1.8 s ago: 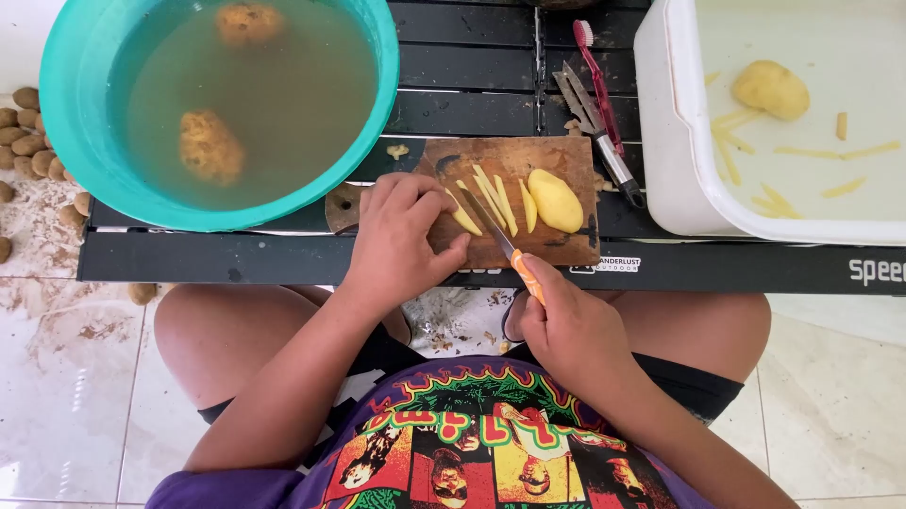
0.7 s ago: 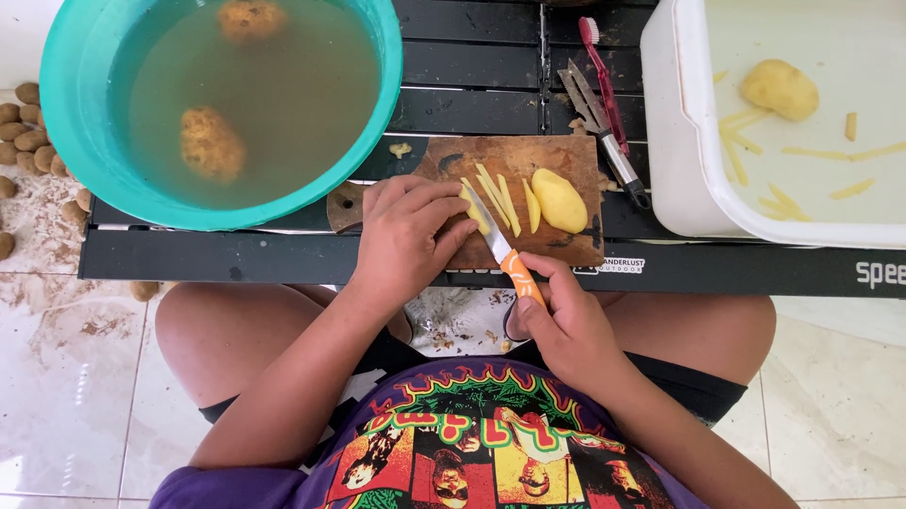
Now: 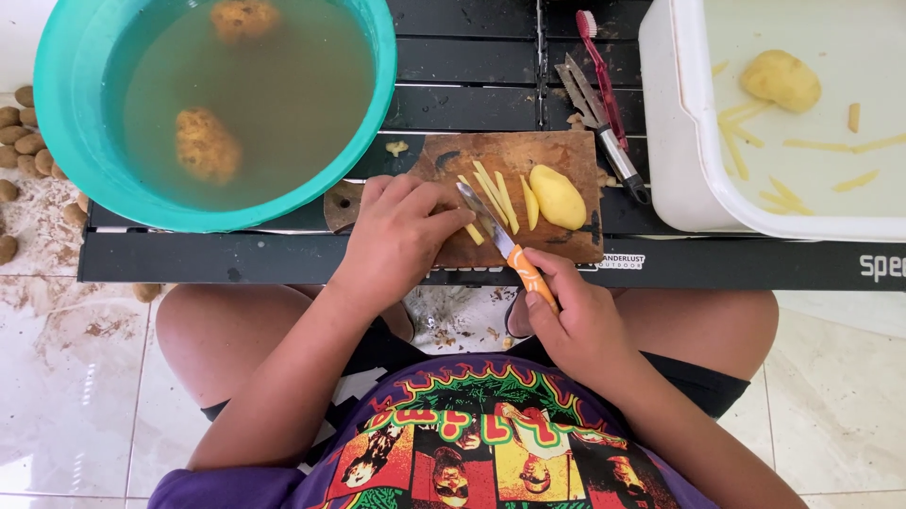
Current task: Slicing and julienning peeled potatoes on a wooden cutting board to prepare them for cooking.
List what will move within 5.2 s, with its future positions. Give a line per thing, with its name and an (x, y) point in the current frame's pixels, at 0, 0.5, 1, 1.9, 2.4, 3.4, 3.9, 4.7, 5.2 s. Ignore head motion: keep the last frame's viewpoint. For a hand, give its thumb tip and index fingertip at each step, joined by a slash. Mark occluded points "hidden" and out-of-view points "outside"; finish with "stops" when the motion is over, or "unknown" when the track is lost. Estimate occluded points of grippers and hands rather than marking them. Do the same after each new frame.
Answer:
orange-handled knife: (511, 252) (503, 257) (499, 257) (494, 257) (489, 254) (557, 288) (526, 256) (501, 251) (497, 250)
left hand: (466, 212)/(469, 220) (462, 217)/(460, 218) (456, 220)/(449, 194) (456, 217)/(451, 194) (457, 223)/(446, 194) (454, 210)/(455, 204) (459, 214)/(461, 210) (449, 217)/(460, 215) (449, 214)/(464, 202)
right hand: (536, 299)/(529, 250) (525, 303)/(515, 260) (526, 303)/(510, 263) (521, 304)/(503, 263) (515, 296)/(496, 259) (588, 342)/(583, 291) (554, 301)/(543, 259) (525, 294)/(509, 254) (523, 294)/(506, 255)

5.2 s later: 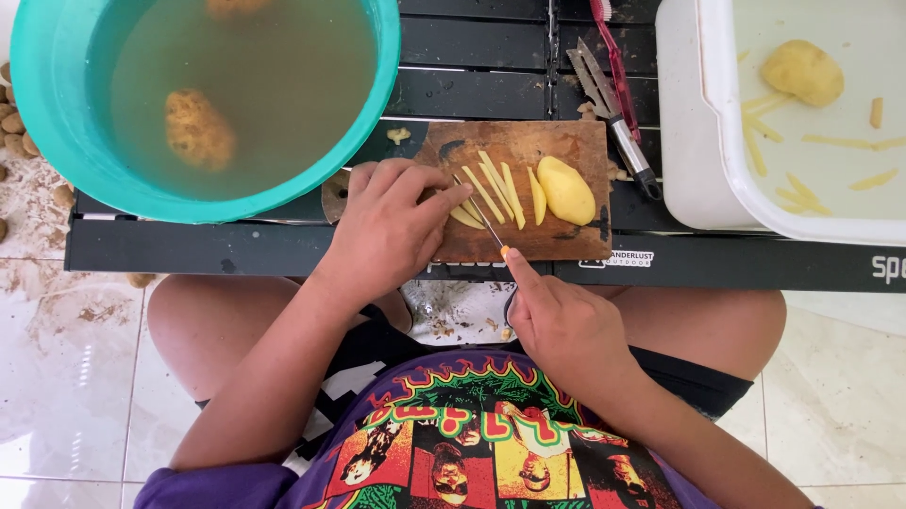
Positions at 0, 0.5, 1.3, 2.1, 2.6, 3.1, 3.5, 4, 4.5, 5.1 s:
orange-handled knife: (500, 243) (501, 242) (522, 253) (504, 255) (498, 251) (498, 252) (494, 251) (498, 256) (523, 273) (558, 248)
left hand: (450, 206)/(465, 192) (448, 214)/(466, 192) (448, 212)/(466, 206) (458, 216)/(450, 199) (458, 220)/(452, 185) (480, 259)/(474, 213) (473, 260)/(464, 215) (480, 261)/(456, 223) (472, 259)/(455, 215) (483, 261)/(457, 215)
right hand: (526, 290)/(508, 249) (526, 287)/(509, 246) (541, 297)/(530, 252) (529, 302)/(520, 257) (522, 297)/(507, 250) (519, 295)/(506, 252) (521, 293)/(504, 251) (524, 301)/(504, 258) (554, 321)/(551, 268) (573, 299)/(577, 249)

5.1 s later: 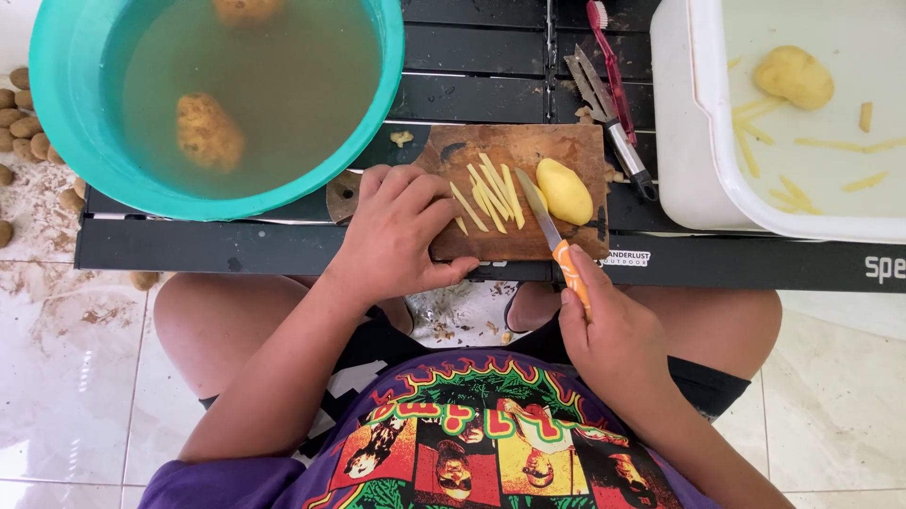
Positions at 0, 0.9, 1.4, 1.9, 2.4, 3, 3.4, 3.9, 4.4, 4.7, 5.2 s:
orange-handled knife: (556, 246) (517, 243) (526, 239) (615, 216) (860, 159) outside outside outside outside stops
small cut potato piece: (462, 225) hidden hidden (483, 225) (481, 229) (487, 224) (704, 161) hidden hidden hidden hidden
bunch of potato strips: (493, 194) (482, 192) (485, 185) (582, 140) (762, 145) stops
left hand: (483, 258)/(457, 214) (471, 241)/(471, 209) (467, 240)/(476, 205) (482, 214)/(492, 202) (461, 225)/(461, 211) (463, 219)/(470, 208) (687, 188)/(700, 172) (725, 138)/(737, 148) (745, 146)/(750, 143) (742, 137)/(739, 140) (754, 128)/(753, 126)
right hand: (571, 296)/(575, 247) (541, 278)/(533, 241) (560, 270)/(541, 235) (649, 261)/(636, 210) (899, 215)/(902, 165) outside outside outside outside outside outside

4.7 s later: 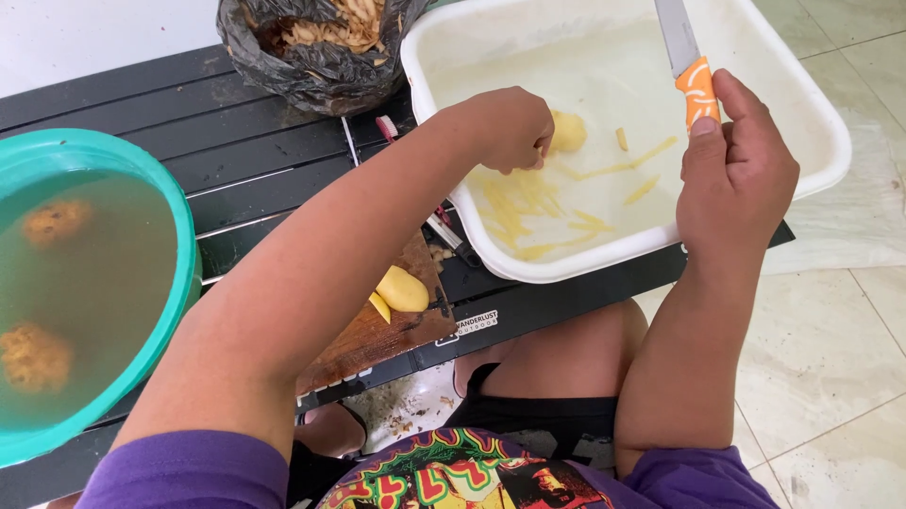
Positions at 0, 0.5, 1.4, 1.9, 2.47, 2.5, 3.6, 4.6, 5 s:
orange-handled knife: (689, 68) (687, 67) (716, 73) (697, 143) (346, 330) (342, 332) (344, 344) (344, 335) (342, 330)
thin potato slice: (381, 307) (381, 307) (373, 303) (364, 304) (330, 299) stops
left hand: (526, 165)/(526, 168) (528, 156)/(528, 155) (342, 307)/(359, 291) (366, 327)/(346, 290) (309, 335)/(293, 315) (309, 335)/(292, 314) (304, 332)/(290, 321) (305, 333)/(292, 319) (313, 326)/(290, 326)
right hand: (707, 130)/(716, 81) (703, 127)/(714, 79) (735, 124)/(702, 114) (705, 160)/(668, 190) (379, 374)/(356, 329) (377, 376)/(350, 332) (377, 392)/(353, 346) (379, 386)/(357, 335) (377, 381)/(356, 331)

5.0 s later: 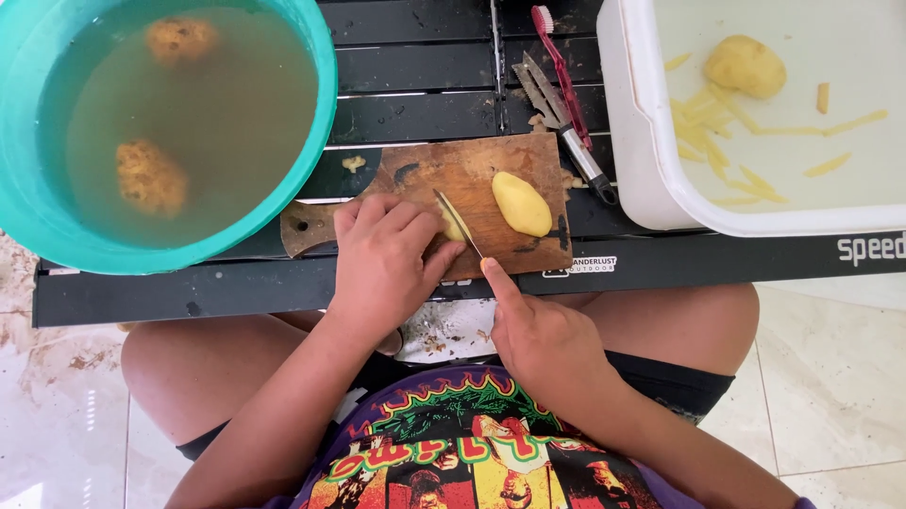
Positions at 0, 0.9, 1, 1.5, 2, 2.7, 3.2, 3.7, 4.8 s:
orange-handled knife: (478, 254) (486, 266) (487, 268) (483, 272) (473, 257) (493, 265) (500, 273) stops
left hand: (455, 243)/(436, 236) (447, 242)/(441, 229) (448, 242)/(442, 229) (447, 246)/(441, 233) (445, 242)/(443, 221) (449, 238)/(447, 222) stops
right hand: (500, 315)/(496, 259) (508, 323)/(503, 270) (506, 325)/(501, 273) (504, 334)/(499, 277) (495, 314)/(492, 262) (510, 321)/(513, 262) (523, 327)/(519, 272) (520, 332)/(521, 273) (521, 335)/(521, 278)

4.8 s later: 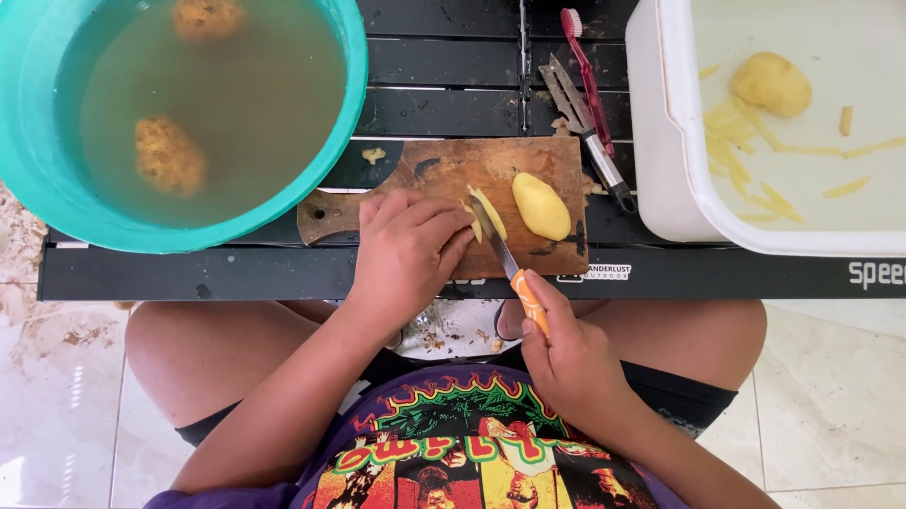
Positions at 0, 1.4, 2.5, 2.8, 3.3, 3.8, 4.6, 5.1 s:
orange-handled knife: (514, 273) (519, 267) (511, 279) (509, 277) (487, 256) (494, 252) (526, 262) (532, 258)
thin potato slice: (476, 226) (469, 228) (473, 226) (475, 223) (467, 224) (467, 224) (456, 234) (454, 234)
left hand: (466, 232)/(470, 217) (464, 239)/(472, 224) (468, 236)/(468, 220) (469, 232)/(469, 218) (459, 235)/(460, 221) (466, 228)/(464, 226) (449, 240)/(439, 234) (461, 239)/(456, 222)
right hand: (529, 333)/(533, 276) (534, 323)/(538, 271) (528, 337)/(531, 280) (525, 335)/(530, 277) (502, 316)/(506, 257) (510, 306)/(509, 248) (546, 314)/(543, 254) (549, 311)/(548, 252)

